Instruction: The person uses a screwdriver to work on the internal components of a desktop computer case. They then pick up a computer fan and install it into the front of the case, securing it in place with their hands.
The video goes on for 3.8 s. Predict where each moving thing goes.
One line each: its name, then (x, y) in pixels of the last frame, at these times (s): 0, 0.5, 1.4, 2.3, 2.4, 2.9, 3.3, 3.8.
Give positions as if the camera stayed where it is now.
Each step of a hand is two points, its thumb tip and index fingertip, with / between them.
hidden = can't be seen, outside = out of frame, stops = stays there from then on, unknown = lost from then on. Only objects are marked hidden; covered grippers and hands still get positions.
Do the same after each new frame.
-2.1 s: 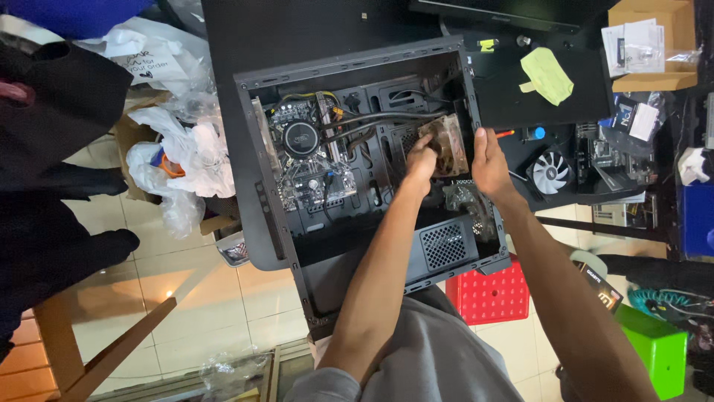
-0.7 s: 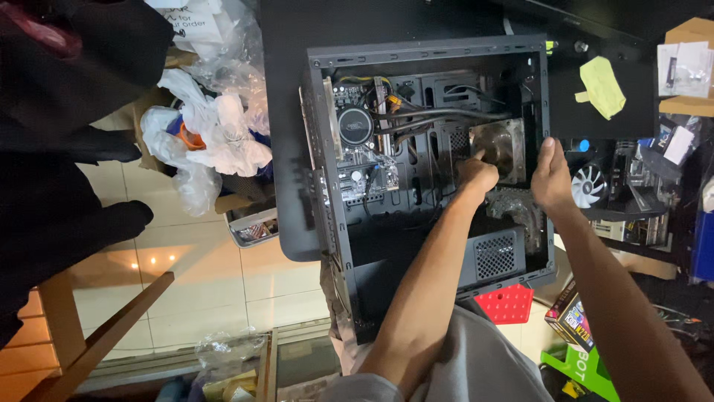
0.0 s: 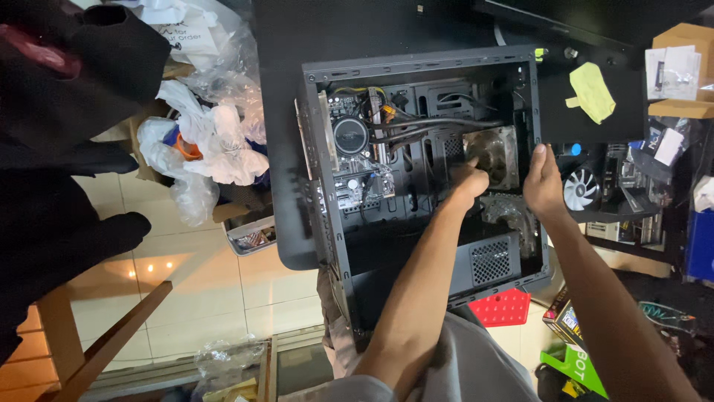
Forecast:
left hand: (480, 172)/(476, 160) (471, 168)/(472, 168) (472, 166)/(470, 147) (470, 166)/(461, 152) (481, 164)/(467, 151) (476, 185)/(469, 162) (444, 229)/(451, 200) (434, 199)/(477, 155)
right hand: (542, 145)/(543, 143) (537, 147)/(539, 142) (528, 148)/(523, 147) (527, 144)/(520, 145) (526, 143)/(519, 144) (532, 158)/(532, 149) (496, 202)/(552, 165) (492, 171)/(535, 176)

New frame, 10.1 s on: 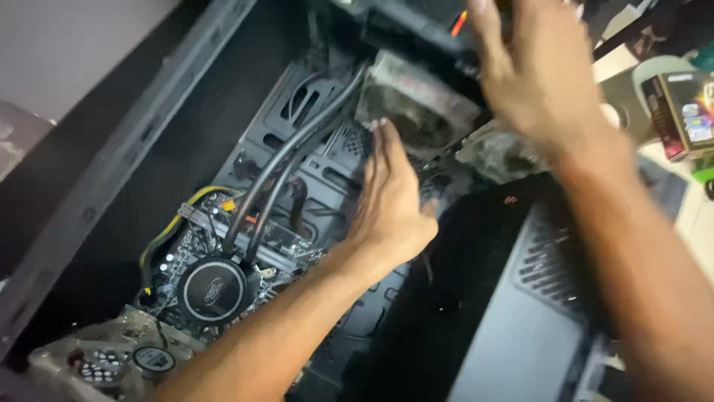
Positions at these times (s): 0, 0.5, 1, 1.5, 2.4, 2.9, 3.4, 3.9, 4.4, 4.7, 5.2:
left hand: (437, 204)/(385, 122) (431, 171)/(398, 131) (413, 210)/(371, 143) (418, 176)/(366, 123) (399, 195)/(421, 192) (411, 182)/(368, 123) (472, 204)/(467, 171) (445, 193)/(466, 185) (436, 205)/(428, 165) (424, 182)/(375, 128) (432, 172)/(384, 126)

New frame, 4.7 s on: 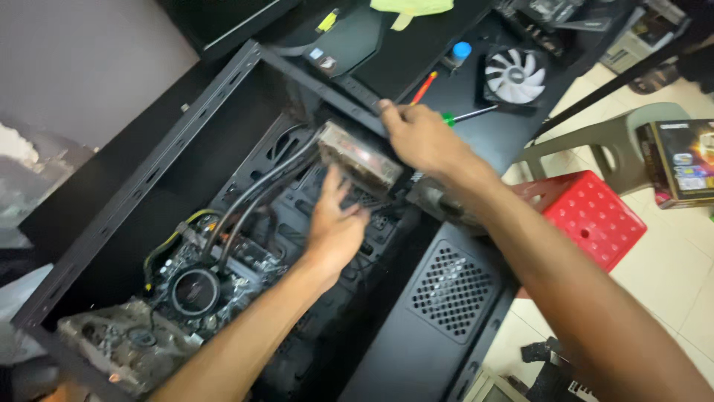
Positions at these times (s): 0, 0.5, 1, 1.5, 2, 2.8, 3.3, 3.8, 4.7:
left hand: (365, 218)/(333, 170) (374, 210)/(344, 167) (367, 217)/(344, 165) (371, 226)/(358, 175) (368, 220)/(332, 164) (384, 214)/(353, 173) (376, 217)/(347, 171) (383, 220)/(352, 175) (353, 216)/(340, 157)
right hand: (383, 105)/(382, 129) (382, 100)/(400, 140) (382, 100)/(405, 140) (381, 98)/(408, 140) (380, 99)/(410, 140) (380, 99)/(408, 141) (386, 100)/(412, 142) stops

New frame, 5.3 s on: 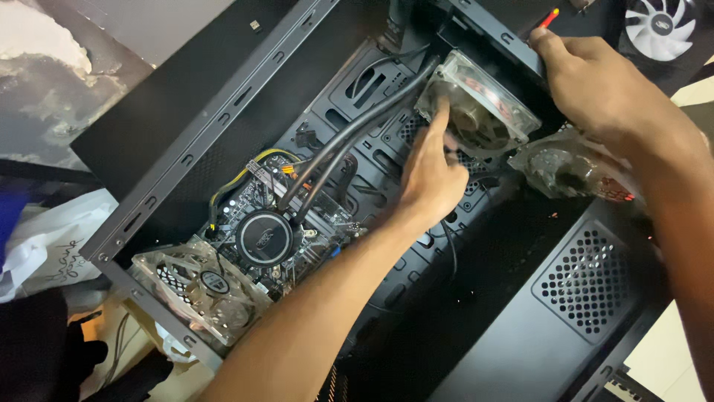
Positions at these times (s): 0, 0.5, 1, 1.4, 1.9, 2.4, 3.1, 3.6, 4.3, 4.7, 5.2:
left hand: (453, 169)/(442, 96) (442, 178)/(450, 121) (449, 140)/(441, 96) (458, 147)/(462, 103) (468, 144)/(464, 91) (478, 145)/(479, 103) (474, 155)/(496, 126) (475, 174)/(482, 149) (465, 141)/(484, 113) (466, 153)/(443, 89) (477, 171)/(493, 111)
right hand: (541, 30)/(549, 87) (540, 28)/(555, 90) (544, 29)/(555, 86) (540, 29)/(563, 88) (546, 29)/(552, 77) (541, 31)/(562, 86) (539, 30)/(565, 86) (545, 33)/(538, 77) (541, 31)/(566, 84) (544, 33)/(558, 87) (543, 32)/(558, 82)

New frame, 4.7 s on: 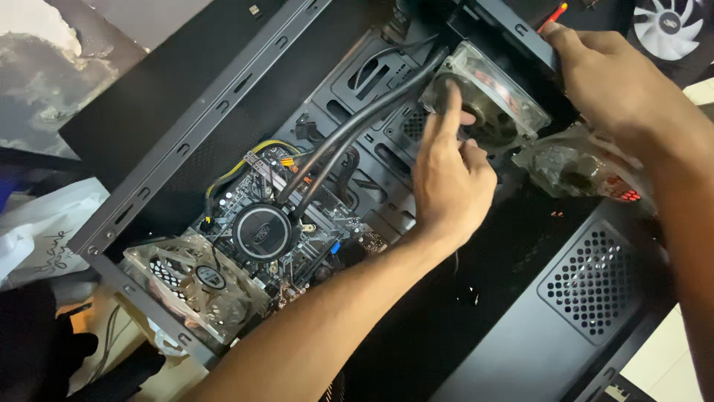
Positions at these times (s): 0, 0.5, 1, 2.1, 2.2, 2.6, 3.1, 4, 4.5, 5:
left hand: (470, 149)/(449, 82) (482, 167)/(502, 106) (486, 175)/(500, 124) (504, 185)/(504, 130) (499, 182)/(500, 123) (489, 165)/(477, 103) (467, 167)/(456, 114) (467, 173)/(486, 130) (474, 184)/(489, 133) (446, 151)/(452, 98)
right hand: (556, 26)/(567, 83) (555, 25)/(567, 78) (556, 26)/(565, 79) (553, 22)/(559, 76) (553, 21)/(576, 79) (552, 21)/(577, 80) (553, 21)/(574, 82) (555, 24)/(568, 81) (557, 25)/(551, 74) (555, 22)/(566, 81)

